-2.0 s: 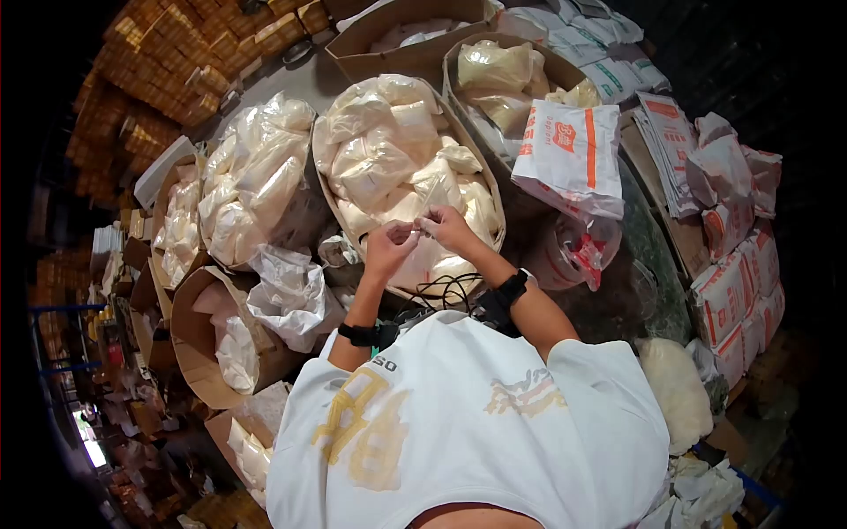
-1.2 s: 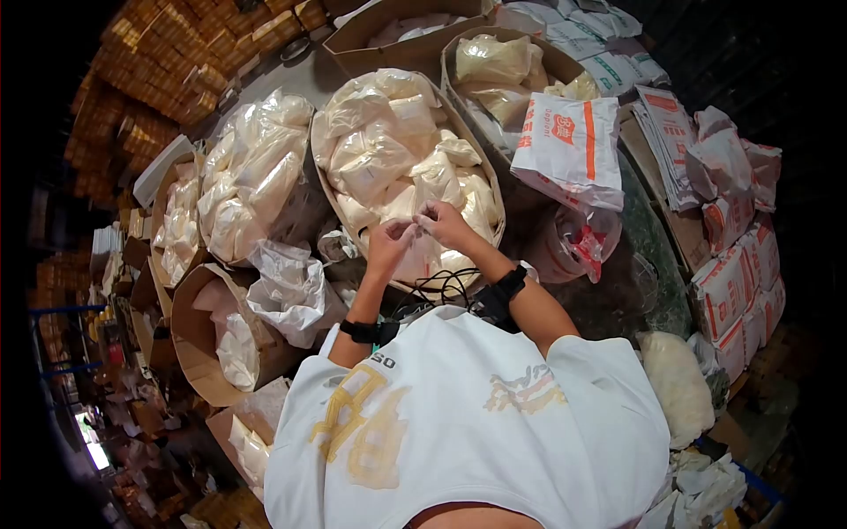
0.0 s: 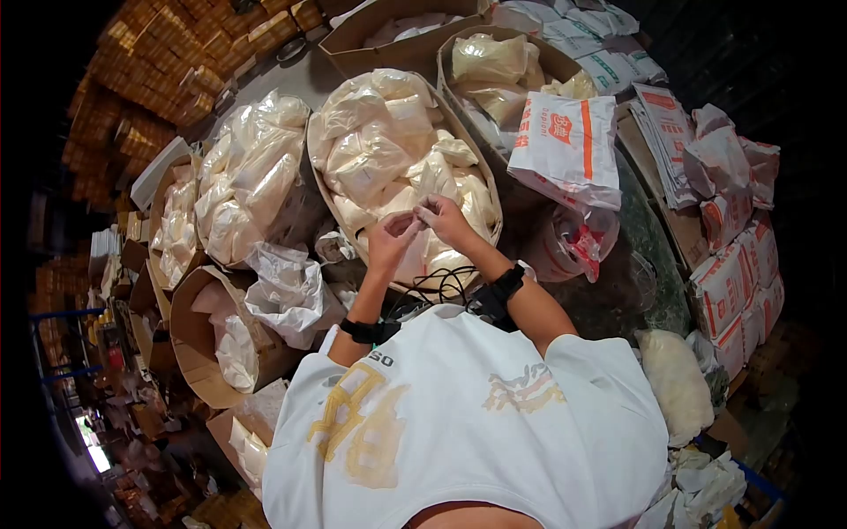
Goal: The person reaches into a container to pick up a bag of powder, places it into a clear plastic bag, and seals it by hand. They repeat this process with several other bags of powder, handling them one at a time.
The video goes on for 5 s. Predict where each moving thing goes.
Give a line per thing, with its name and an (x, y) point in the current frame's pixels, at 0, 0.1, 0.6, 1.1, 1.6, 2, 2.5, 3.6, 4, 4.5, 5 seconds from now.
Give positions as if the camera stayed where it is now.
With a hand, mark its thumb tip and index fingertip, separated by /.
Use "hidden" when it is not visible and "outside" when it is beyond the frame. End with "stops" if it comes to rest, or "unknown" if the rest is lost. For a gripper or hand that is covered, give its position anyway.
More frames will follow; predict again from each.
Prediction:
clear plastic zip bag: (426, 193) (426, 194) (428, 195) (427, 191) (430, 193) (428, 194) (431, 192) (430, 194) (422, 199) (415, 198) (411, 242)
left hand: (417, 222)/(417, 213) (418, 223)/(417, 214) (413, 221)/(416, 217) (418, 220)/(421, 215) (416, 224)/(419, 219) (417, 224)/(420, 217) (423, 226)/(424, 219) (415, 231)/(409, 234) (416, 238)/(407, 238) (413, 238)/(407, 239) (381, 236)/(373, 242)
right hand: (415, 209)/(418, 215) (415, 209)/(417, 215) (416, 210)/(418, 215) (420, 211)/(423, 215) (418, 210)/(420, 214) (419, 212)/(420, 217) (421, 217)/(423, 220) (421, 224)/(427, 223) (414, 224)/(419, 235) (414, 229)/(415, 235) (435, 240)/(450, 239)

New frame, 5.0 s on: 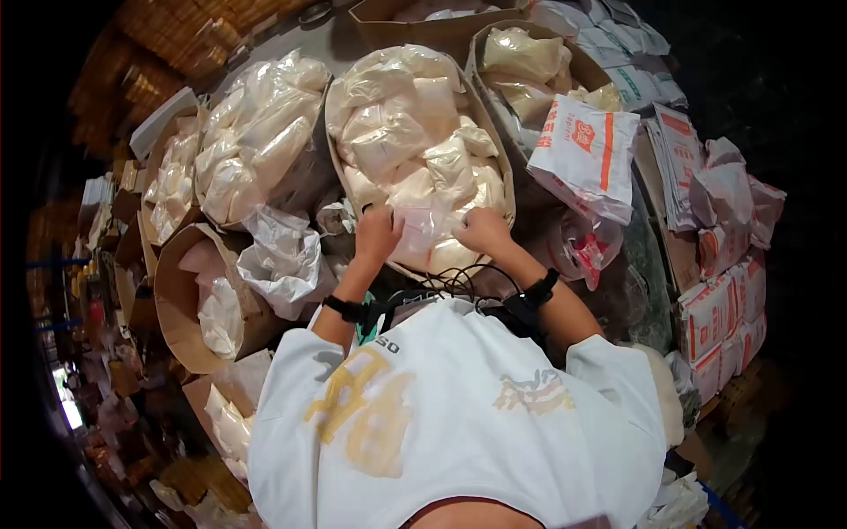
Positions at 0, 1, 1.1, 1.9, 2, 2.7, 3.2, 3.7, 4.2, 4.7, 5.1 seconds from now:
clear plastic zip bag: (430, 227) (377, 230) (366, 233) (395, 197) (406, 202) (410, 209) (410, 216) (413, 231) (425, 242) (438, 237) (445, 252)
bag of cream powder: (449, 163) (445, 156) (441, 154) (461, 206) (447, 220) (422, 243) (423, 244) (426, 250) (439, 258) (445, 248) (447, 264)
left hand: (401, 217)/(391, 222) (359, 233)/(355, 227) (350, 237)/(347, 231) (383, 201)/(381, 201) (393, 206)/(395, 203) (411, 215)/(417, 209) (406, 220)/(414, 215) (404, 224)/(414, 220) (415, 225)/(430, 223) (433, 228)/(434, 221) (433, 241)/(436, 243)
right hand: (455, 229)/(470, 229) (434, 171)/(462, 148) (425, 162)/(459, 138) (473, 166)/(458, 175) (456, 181)/(443, 189) (414, 213)/(427, 205) (424, 215)/(425, 211) (431, 226)/(428, 226) (448, 233)/(440, 237) (451, 222)/(445, 224) (453, 240)/(449, 243)

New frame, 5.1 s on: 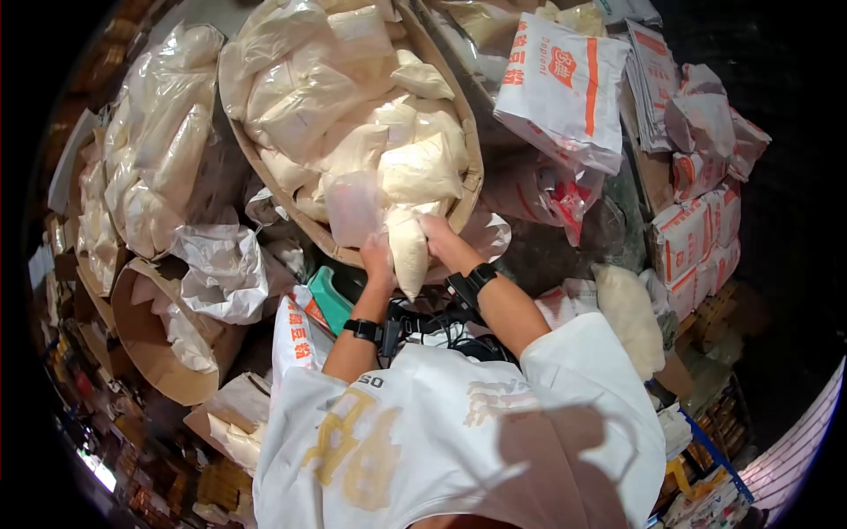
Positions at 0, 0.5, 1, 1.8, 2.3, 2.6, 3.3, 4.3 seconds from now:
clear plastic zip bag: (404, 235) (409, 235) (424, 232) (416, 235) (403, 237) (405, 232) (413, 235) (422, 232)
bag of cream powder: (408, 249) (410, 237) (424, 226) (415, 228) (402, 230) (404, 227) (413, 233) (422, 229)
left hand: (387, 230)/(391, 232) (388, 220)/(395, 219) (438, 251)/(414, 230) (414, 249)/(404, 237) (384, 239)/(382, 240) (389, 235)/(386, 237) (392, 241)/(395, 228) (413, 231)/(405, 234)
right hand: (409, 215)/(405, 217) (405, 221)/(417, 203) (444, 195)/(437, 197) (431, 211)/(431, 208) (414, 227)/(420, 224) (427, 223)/(429, 223) (439, 215)/(446, 208) (434, 228)/(441, 218)

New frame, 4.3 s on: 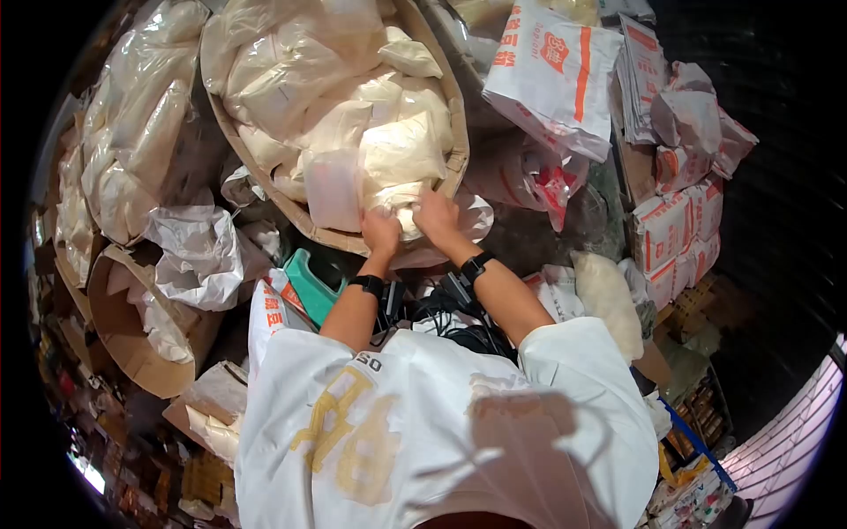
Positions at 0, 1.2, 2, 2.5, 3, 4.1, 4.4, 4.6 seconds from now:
left hand: (394, 211)/(386, 214) (373, 234)/(375, 230) (371, 237)/(378, 222) (387, 205)/(382, 196) (398, 186)/(395, 187) (388, 197)/(387, 199) (402, 189)/(399, 190) (405, 191)/(401, 192)
right hand: (417, 207)/(425, 198) (433, 190)/(434, 185) (416, 193)/(414, 192) (400, 189)/(401, 190) (402, 185)/(402, 186) (406, 184)/(405, 185) (406, 184)/(404, 183) (412, 190)/(412, 185)

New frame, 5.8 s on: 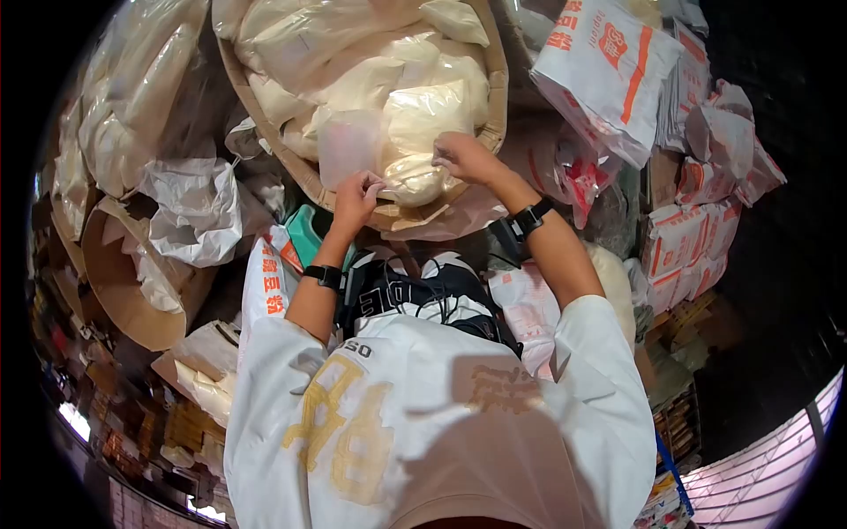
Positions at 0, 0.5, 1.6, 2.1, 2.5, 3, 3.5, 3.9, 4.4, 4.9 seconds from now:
clear plastic zip bag: (412, 179) (406, 183) (409, 182) (411, 169) (415, 167) (419, 170) (426, 178) (430, 186) (428, 183) (427, 178)
bag of cream powder: (413, 183) (408, 187) (411, 185) (412, 175) (415, 172) (419, 176) (425, 183) (428, 191) (427, 188) (426, 183)
left hand: (380, 185)/(378, 186) (379, 179)/(378, 175) (381, 174)/(383, 175) (370, 172)/(370, 175) (386, 165)/(376, 157) (418, 148)/(413, 142) (420, 165)/(417, 164) (433, 180)/(428, 178) (435, 169)/(428, 166) (436, 161)/(429, 162)
right hand: (437, 164)/(443, 157) (404, 169)/(401, 164) (390, 172)/(395, 164) (429, 146)/(438, 140) (426, 143)/(429, 141) (433, 142)/(435, 141) (445, 157)/(445, 155) (449, 172)/(445, 172) (449, 163)/(451, 160) (447, 159)/(449, 154)

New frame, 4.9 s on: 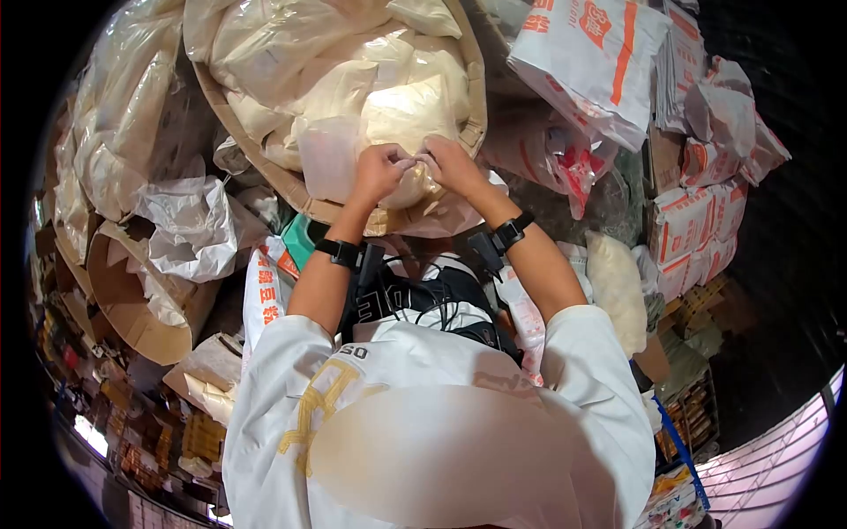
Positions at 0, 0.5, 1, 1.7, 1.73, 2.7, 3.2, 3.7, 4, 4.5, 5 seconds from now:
clear plastic zip bag: (409, 179) (397, 181) (394, 178) (388, 188) (381, 188) (199, 196) (108, 185) stops
bag of cream powder: (409, 184) (397, 185) (396, 182) (389, 189) (382, 189) (206, 195) (108, 185) stops
bag of cream powder: (426, 15) (426, 15) (426, 15) (426, 15) (426, 15) (426, 15) (426, 15) (426, 15) (426, 15) (423, 12) (419, 32)
left hand: (413, 161)/(407, 163) (372, 179)/(369, 181) (350, 187)/(346, 183) (357, 212)/(339, 178) (356, 220)/(339, 181) (182, 254)/(196, 236) (113, 205)/(118, 193) (261, 211)/(265, 204) (285, 211)/(288, 203) (277, 236)/(279, 229) (304, 176)/(296, 157)
right hand: (424, 157)/(425, 153) (410, 155)/(415, 150) (414, 147)/(422, 143) (389, 199)/(396, 195) (386, 208)/(390, 202) (307, 119)/(318, 133) (423, 152)/(425, 161) (411, 126)/(434, 109) (419, 93)/(447, 81) (447, 16)/(428, 17) (443, 41)/(433, 51)

